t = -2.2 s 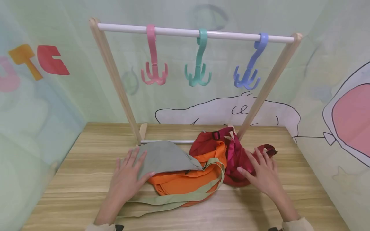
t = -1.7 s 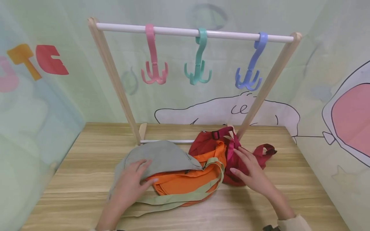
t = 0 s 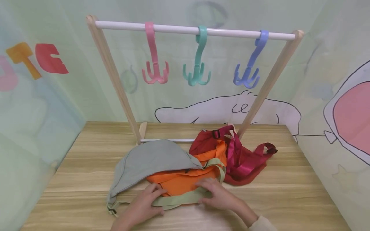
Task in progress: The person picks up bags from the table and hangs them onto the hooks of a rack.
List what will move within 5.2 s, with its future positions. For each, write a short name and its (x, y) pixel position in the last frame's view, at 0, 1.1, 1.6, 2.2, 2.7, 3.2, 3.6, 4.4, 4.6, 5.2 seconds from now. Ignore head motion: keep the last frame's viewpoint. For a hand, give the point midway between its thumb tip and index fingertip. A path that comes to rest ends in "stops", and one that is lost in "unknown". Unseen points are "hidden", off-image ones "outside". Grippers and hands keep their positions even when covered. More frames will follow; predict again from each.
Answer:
left hand: (161, 200) (160, 202) (160, 201) (162, 199) (161, 198) (159, 193) (156, 188) (152, 173) (151, 169) (150, 164)
right hand: (189, 192) (190, 194) (189, 195) (190, 195) (192, 191) (190, 185) (191, 182) (189, 167) (188, 162) (187, 156)

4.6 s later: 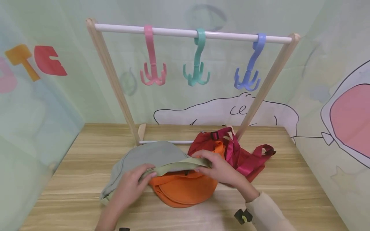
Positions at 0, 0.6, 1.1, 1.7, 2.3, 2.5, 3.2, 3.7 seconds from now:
gray waist bag with green strap: (150, 155) (152, 153) (158, 161) (159, 155) (156, 148) (154, 148) (150, 147) (149, 147)
left hand: (150, 170) (149, 165) (144, 155) (137, 144) (128, 126) (127, 121) (118, 109) (116, 109)
right hand: (186, 164) (186, 157) (187, 151) (188, 138) (185, 124) (185, 117) (182, 111) (181, 110)

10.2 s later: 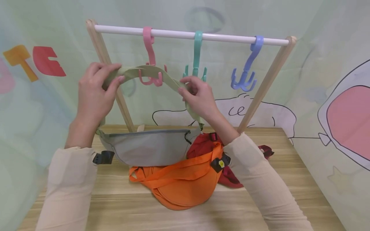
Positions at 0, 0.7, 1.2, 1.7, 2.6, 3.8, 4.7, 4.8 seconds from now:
left hand: (118, 72) (119, 75) (119, 72) (121, 72) (122, 71) (124, 75) (125, 80) (126, 81)

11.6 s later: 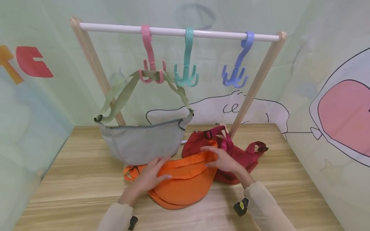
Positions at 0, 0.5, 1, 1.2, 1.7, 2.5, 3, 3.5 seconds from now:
left hand: (165, 166) (167, 168) (168, 169) (167, 170) (168, 170) (168, 172) stops
right hand: (196, 156) (197, 159) (198, 161) stops

